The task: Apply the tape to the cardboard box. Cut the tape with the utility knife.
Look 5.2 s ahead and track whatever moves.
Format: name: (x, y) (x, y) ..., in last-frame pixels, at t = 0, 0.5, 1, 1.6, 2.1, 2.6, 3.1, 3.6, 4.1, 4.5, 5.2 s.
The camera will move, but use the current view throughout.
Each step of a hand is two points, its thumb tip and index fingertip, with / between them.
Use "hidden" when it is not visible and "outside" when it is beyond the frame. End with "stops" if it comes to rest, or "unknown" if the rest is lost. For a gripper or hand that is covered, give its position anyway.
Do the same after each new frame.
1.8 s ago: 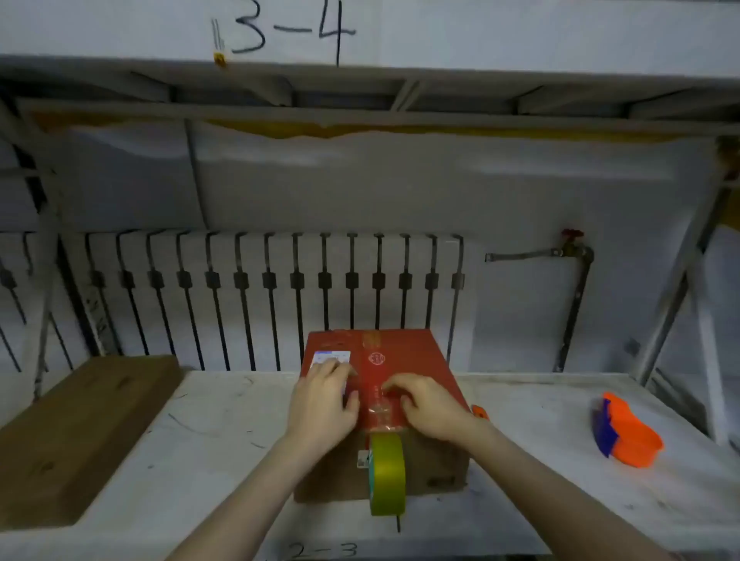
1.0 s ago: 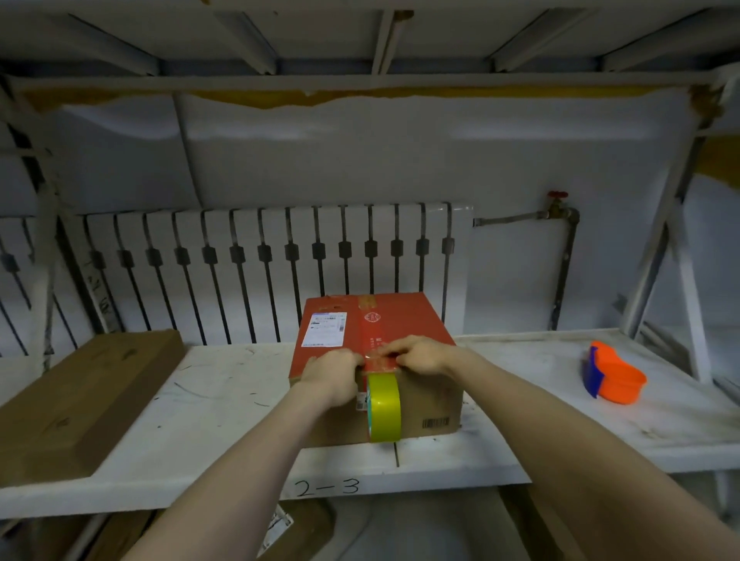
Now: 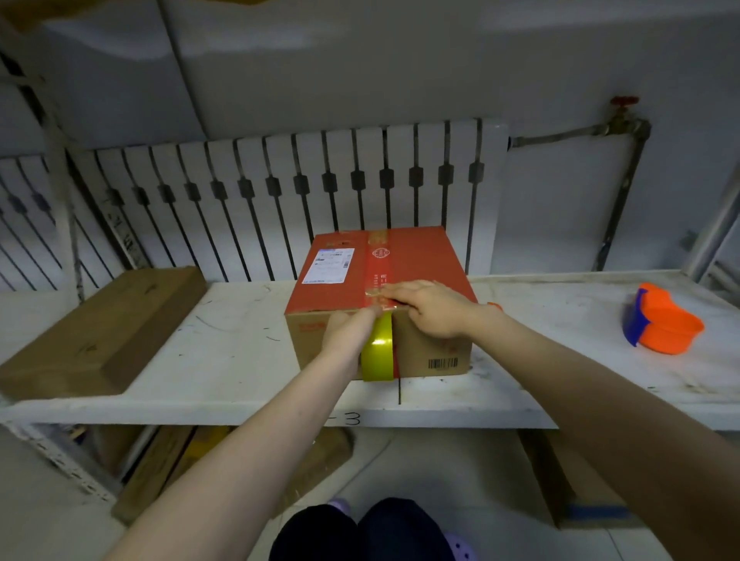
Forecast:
yellowish roll of clear packing tape: (377, 348) (379, 355) (379, 349) (377, 348) (377, 348) (377, 348) (381, 377) (375, 394) (376, 395) (376, 396) (370, 397)
orange utility knife: (495, 309) (503, 325) (508, 289) (400, 260) (392, 275) (404, 255) (367, 287) (370, 288) (424, 325) (428, 336) (416, 272)
left hand: (382, 304)/(365, 302) (410, 294)/(409, 293) (412, 291)/(407, 288) (382, 231)/(421, 245) (379, 245)/(403, 248) (353, 272)/(355, 283) (376, 336)/(385, 358) (379, 352)/(379, 352) (385, 346)/(376, 355) (383, 351)/(373, 358) (385, 353)/(377, 357)
right hand: (406, 306)/(379, 292) (502, 337)/(513, 339) (502, 309)/(506, 304) (409, 265)/(391, 284) (403, 256)/(389, 300) (402, 269)/(404, 279) (373, 297)/(385, 298) (375, 303)/(385, 306) (437, 331)/(440, 323) (444, 339)/(452, 332) (432, 292)/(442, 260)

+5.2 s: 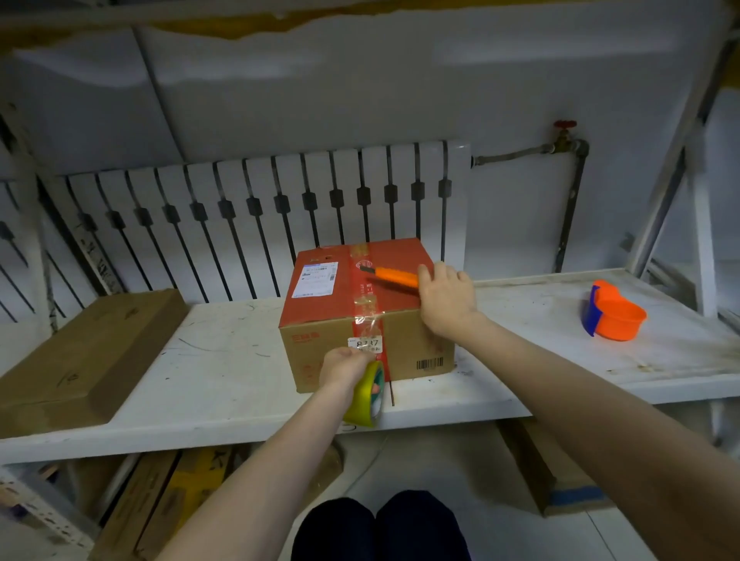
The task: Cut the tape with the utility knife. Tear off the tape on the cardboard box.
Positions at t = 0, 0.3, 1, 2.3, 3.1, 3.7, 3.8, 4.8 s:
yellowish roll of clear packing tape: (367, 394) (362, 389) (336, 398) (296, 280) (293, 288) stops
left hand: (377, 353)/(370, 358) (369, 349)/(369, 354) (350, 354)/(350, 362) (319, 295)/(319, 254) (358, 308)/(353, 304) (364, 311)/(349, 310) (364, 312)/(349, 311) (366, 320)/(352, 307)
right hand: (416, 295)/(422, 266) (382, 311)/(364, 305) (380, 306)/(366, 305) (370, 336)/(375, 331) (366, 327)/(370, 336) (367, 328)/(370, 337) (368, 330)/(371, 337) (368, 344)/(385, 341)

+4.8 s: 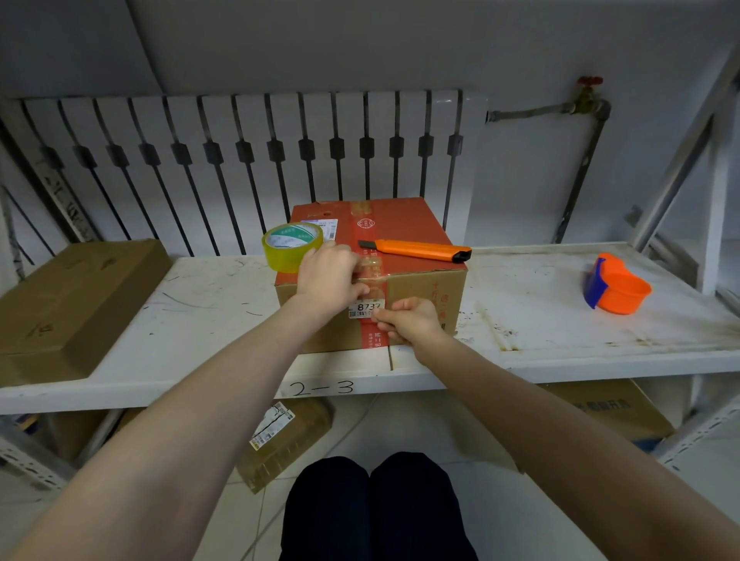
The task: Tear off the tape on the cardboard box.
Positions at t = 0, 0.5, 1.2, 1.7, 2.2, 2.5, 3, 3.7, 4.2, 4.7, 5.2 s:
left hand: (371, 284)/(356, 270) (359, 283)/(356, 267) (362, 299)/(357, 271) (362, 300)/(356, 272) (364, 274)/(358, 268) (366, 275)/(361, 264) (366, 274)/(363, 258) (359, 289)/(359, 262) (362, 294)/(360, 260) (362, 293)/(359, 257) (368, 292)/(363, 262)
right hand: (372, 310)/(390, 307) (374, 286)/(385, 266) (374, 278)/(389, 273) (366, 303)/(388, 271) (375, 310)/(388, 273) (376, 286)/(390, 272) (369, 293)/(370, 257) (368, 288)/(367, 252) (374, 307)/(382, 263) (381, 287)/(383, 260) (386, 294)/(397, 275)

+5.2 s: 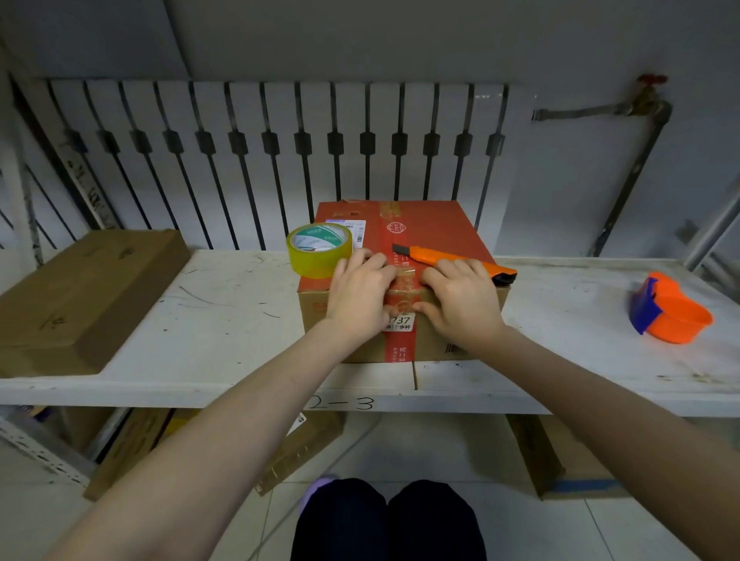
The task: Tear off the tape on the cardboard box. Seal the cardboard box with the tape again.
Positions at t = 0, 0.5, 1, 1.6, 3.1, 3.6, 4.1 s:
yellowish roll of clear packing tape: (319, 250) (327, 243) (382, 228) (418, 232) (418, 264) stops
left hand: (397, 304)/(394, 271) (345, 260)/(329, 240) (380, 241)/(373, 223) (421, 245)/(416, 227) (427, 282)/(425, 277) stops
right hand: (416, 308)/(430, 287) (388, 295)/(389, 260) (440, 237)/(430, 212) (437, 214)/(438, 188) (436, 264)/(437, 221) (433, 255)/(432, 236) (436, 260)/(438, 231)

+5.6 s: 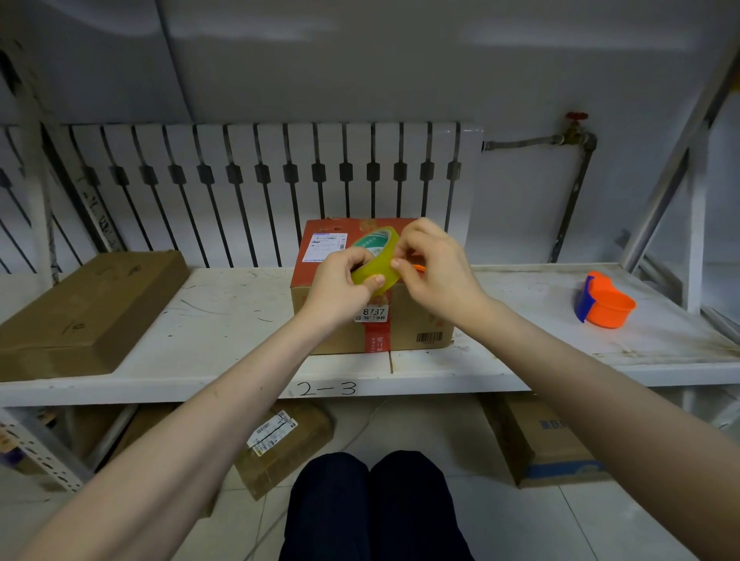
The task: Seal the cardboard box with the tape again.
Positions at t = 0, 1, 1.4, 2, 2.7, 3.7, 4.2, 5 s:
yellowish roll of clear packing tape: (376, 259) (386, 273) (386, 273) (369, 273) (352, 255) (353, 243) (350, 243) (340, 244)
left hand: (387, 274)/(384, 270) (395, 278)/(394, 276) (392, 268)/(394, 270) (388, 265)/(369, 268) (367, 221)/(356, 247) (365, 202)/(358, 206) (353, 203)/(349, 203) (345, 194)/(346, 189)
right hand: (392, 260)/(398, 257) (403, 245)/(408, 240) (408, 253)/(409, 257) (398, 238)/(393, 244) (404, 213)/(393, 215) (388, 190)/(385, 190) (364, 198)/(362, 191) (360, 183)/(359, 188)

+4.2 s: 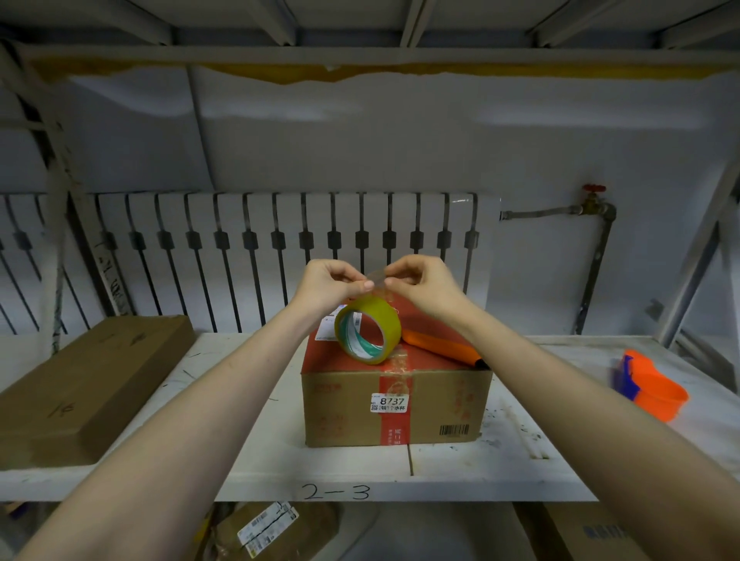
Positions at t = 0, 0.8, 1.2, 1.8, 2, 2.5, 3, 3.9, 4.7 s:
left hand: (372, 285)/(368, 285) (363, 275)/(364, 271) (358, 268)/(359, 267) (347, 256)/(351, 287) (352, 259)/(357, 284) (361, 267)/(358, 281) (359, 273)/(349, 277) (367, 277)/(367, 274) (366, 276)/(362, 279)
right hand: (384, 281)/(382, 273) (379, 264)/(378, 269) (382, 262)/(380, 266) (378, 261)/(377, 270) (378, 262)/(373, 269) (379, 261)/(376, 267) (380, 264)/(376, 268) (379, 252)/(373, 266) (370, 269)/(368, 275)

